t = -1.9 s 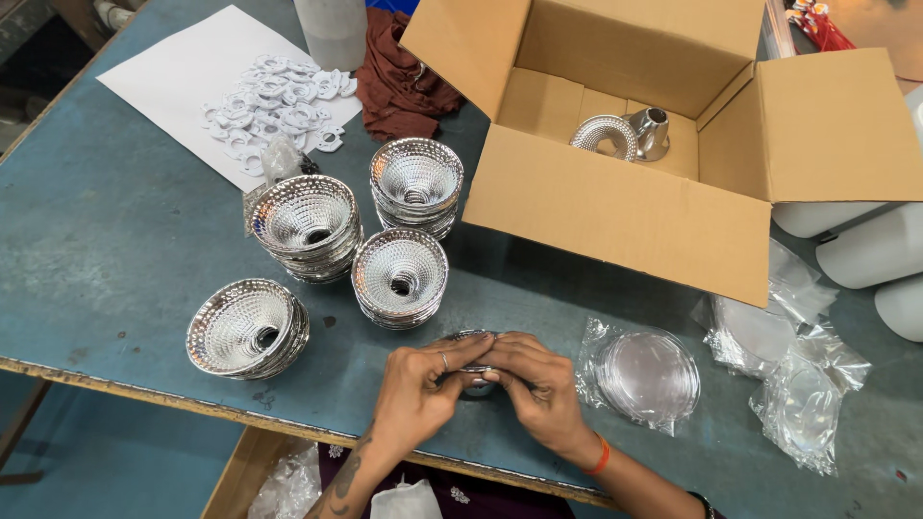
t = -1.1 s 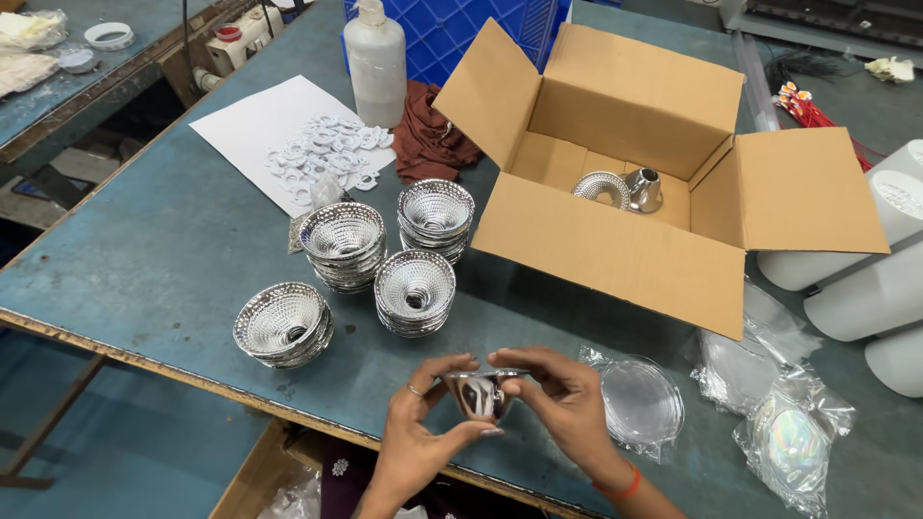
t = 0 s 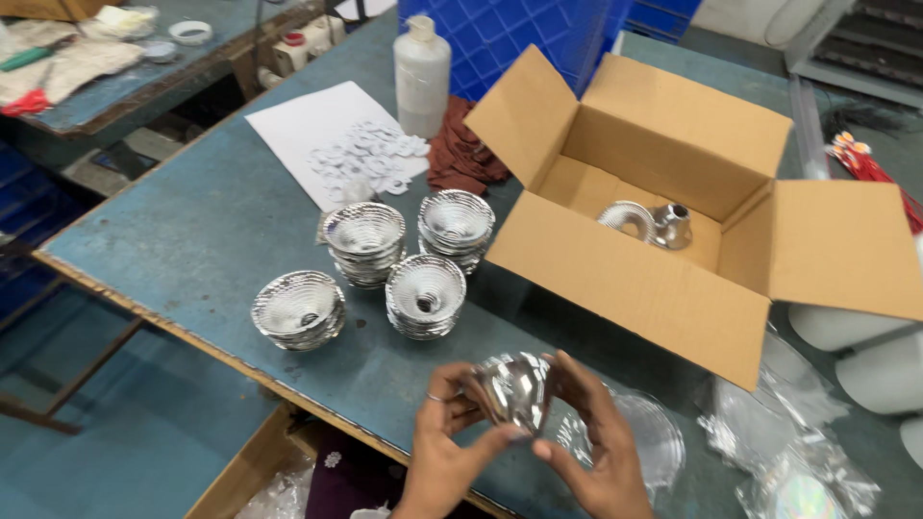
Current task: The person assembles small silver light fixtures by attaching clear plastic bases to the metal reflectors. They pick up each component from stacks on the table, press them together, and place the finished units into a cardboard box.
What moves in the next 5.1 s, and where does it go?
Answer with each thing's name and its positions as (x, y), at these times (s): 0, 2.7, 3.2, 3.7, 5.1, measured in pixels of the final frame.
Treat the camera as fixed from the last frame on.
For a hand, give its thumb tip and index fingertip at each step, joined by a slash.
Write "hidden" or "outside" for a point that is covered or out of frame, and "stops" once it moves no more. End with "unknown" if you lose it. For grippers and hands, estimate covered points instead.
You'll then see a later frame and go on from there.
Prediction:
silver cone reflector with clear lens: (513, 389) hidden hidden hidden (595, 195)
right hand: (533, 443)/(564, 359) (380, 207)/(390, 161) (390, 222)/(399, 175) (464, 352)/(470, 298) (419, 322)/(424, 307)

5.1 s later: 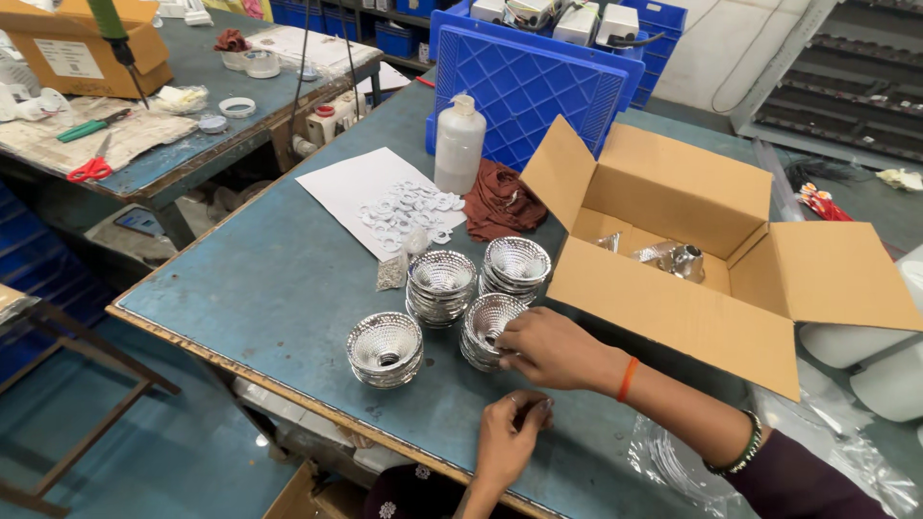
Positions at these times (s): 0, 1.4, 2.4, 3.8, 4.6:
silver cone reflector: (495, 320) (615, 425) (622, 449) (612, 435) (584, 402)
clear plastic disc: hidden (710, 450) (613, 461) (598, 456) (565, 416)
left hand: (545, 404)/(546, 405) (581, 470)/(575, 398) (585, 504)/(587, 406) (585, 501)/(585, 404) (561, 440)/(547, 383)
right hand: (507, 365)/(507, 350) (695, 482)/(732, 411) outside/(626, 420) (596, 499)/(599, 421) (576, 452)/(574, 415)

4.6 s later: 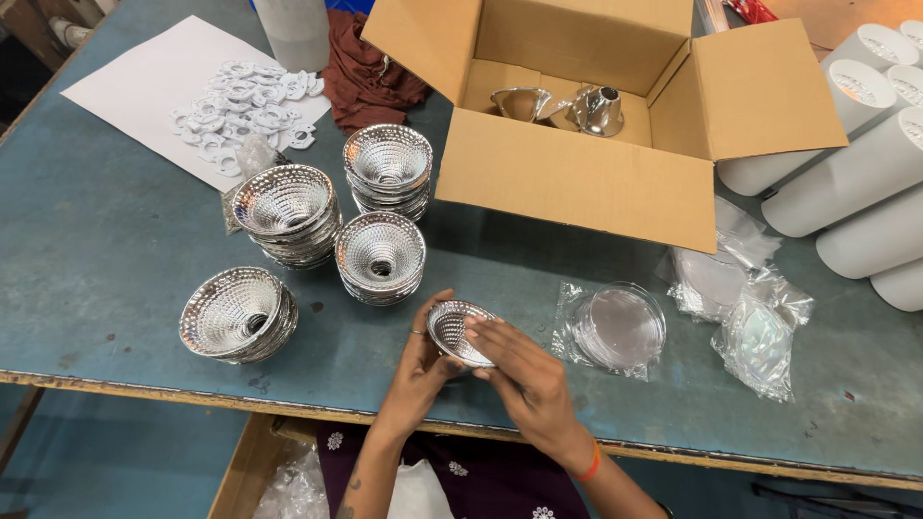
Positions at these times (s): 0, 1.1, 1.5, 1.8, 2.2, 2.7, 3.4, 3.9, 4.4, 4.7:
silver cone reflector: (461, 334) (496, 351) (487, 360) (491, 385) (491, 387) (491, 388) (461, 355) (487, 365) stops
clear plastic disc: (464, 332) (498, 342) (497, 353) (501, 383) (502, 387) (501, 386) (464, 355) (493, 356) (498, 350) (499, 350)
left hand: (464, 357)/(446, 294) (483, 363)/(491, 349) (481, 341)/(482, 310) (486, 353)/(502, 323) (486, 352)/(505, 333) (487, 352)/(505, 333) (425, 334)/(462, 310) (484, 353)/(486, 332) (485, 345)/(487, 339) (461, 336)/(465, 335)
right hand: (479, 369)/(469, 334) (507, 370)/(506, 334) (502, 392)/(506, 359) (499, 431)/(503, 360) (498, 443)/(510, 341) (495, 442)/(505, 341) (466, 398)/(462, 345) (495, 382)/(495, 340) (504, 360)/(496, 337) (507, 369)/(495, 338)

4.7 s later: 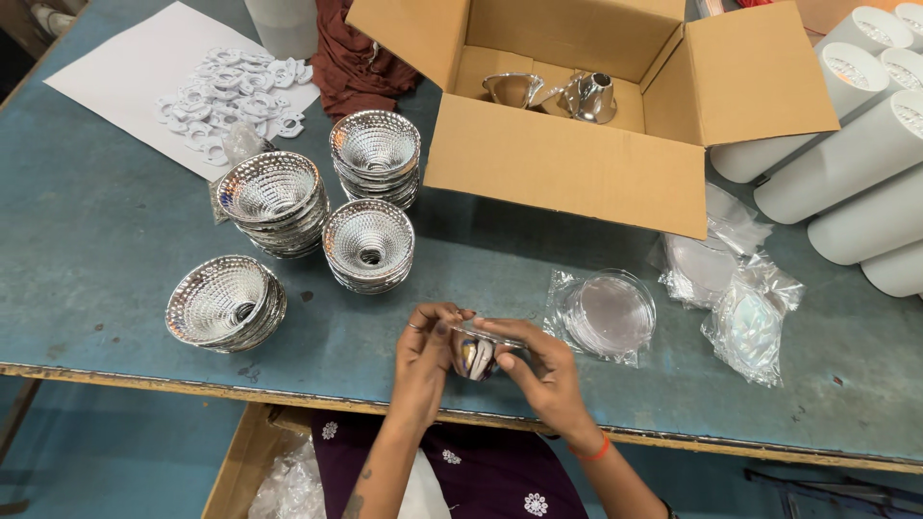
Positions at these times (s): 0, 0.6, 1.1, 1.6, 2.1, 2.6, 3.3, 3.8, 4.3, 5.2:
silver cone reflector: (479, 350) (483, 348) (481, 343) (481, 349) (481, 360) (466, 365) (586, 122) (557, 100) stops
clear plastic disc: (486, 336) (485, 335) (483, 329) (482, 327) (487, 338) (473, 350) (589, 119) hidden hidden hidden
left hand: (448, 323)/(453, 321) (472, 345)/(471, 331) (485, 349)/(487, 342) (488, 351)/(488, 348) (458, 339)/(459, 337) (448, 336)/(449, 295) (436, 329)/(456, 312) (456, 339)/(456, 326) (391, 262)/(345, 222) (398, 263)/(321, 223)
right hand: (494, 355)/(482, 324) (503, 350)/(494, 329) (505, 353)/(496, 338) (503, 357)/(499, 350) (490, 357)/(491, 331) (480, 373)/(470, 345) (593, 165)/(595, 133) (617, 142)/(609, 116) (628, 317)/(652, 273) (596, 357)/(632, 263)

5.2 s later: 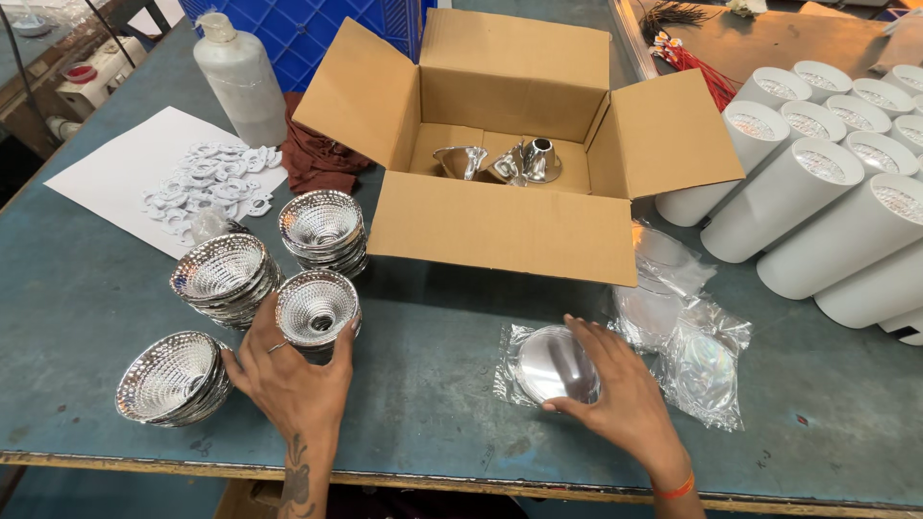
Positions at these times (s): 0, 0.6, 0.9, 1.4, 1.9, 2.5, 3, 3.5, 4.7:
silver cone reflector: (316, 308) (372, 334) (433, 343) (432, 338) (432, 338) (432, 338) (429, 339) (443, 421) (430, 415)
clear plastic disc: (557, 365) (558, 362) (554, 364) (484, 407) (481, 415) (474, 414) (530, 380) (515, 409) (465, 426)
left hand: (349, 328)/(273, 298) (410, 366)/(340, 336) (456, 373)/(419, 335) (468, 397)/(454, 380) (401, 384)/(415, 388) (459, 417)/(463, 422) (427, 384)/(404, 352) (444, 470)/(410, 439) (442, 450)/(436, 379)
right hand: (544, 407)/(568, 313) (550, 393)/(573, 311) (523, 410)/(560, 316) (483, 458)/(501, 362) (471, 471)/(497, 374) (459, 468)/(480, 381) (497, 428)/(541, 342) (500, 453)/(533, 347) (439, 492)/(459, 374)

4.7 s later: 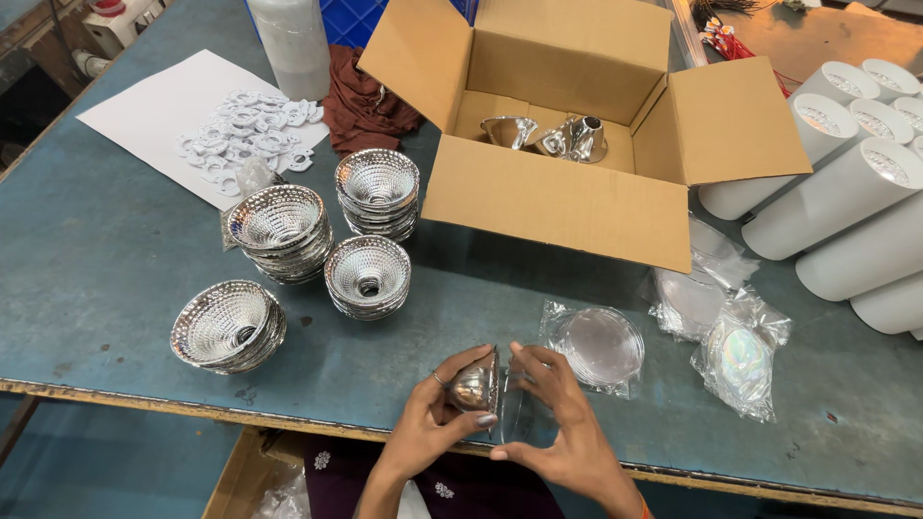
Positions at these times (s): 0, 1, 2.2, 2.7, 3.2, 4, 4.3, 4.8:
silver cone reflector: (477, 385) (477, 394) (476, 351) (475, 353) (481, 367) (487, 364) (488, 357) (486, 355)
clear plastic disc: (511, 399) (495, 404) (480, 347) (479, 348) (483, 357) (489, 352) stops
left hand: (490, 421)/(484, 351) (491, 421)/(492, 356) (452, 337)/(492, 329) (449, 339)/(494, 330) (463, 351)/(469, 315) (482, 371)/(486, 357) (488, 373)/(490, 357) (490, 369)/(488, 370)
right hand: (490, 460)/(514, 347) (483, 469)/(494, 364) (483, 376)/(477, 336) (482, 369)/(480, 342) (488, 388)/(490, 350) (505, 376)/(495, 357) (505, 373)/(497, 360) (500, 374)/(498, 366)

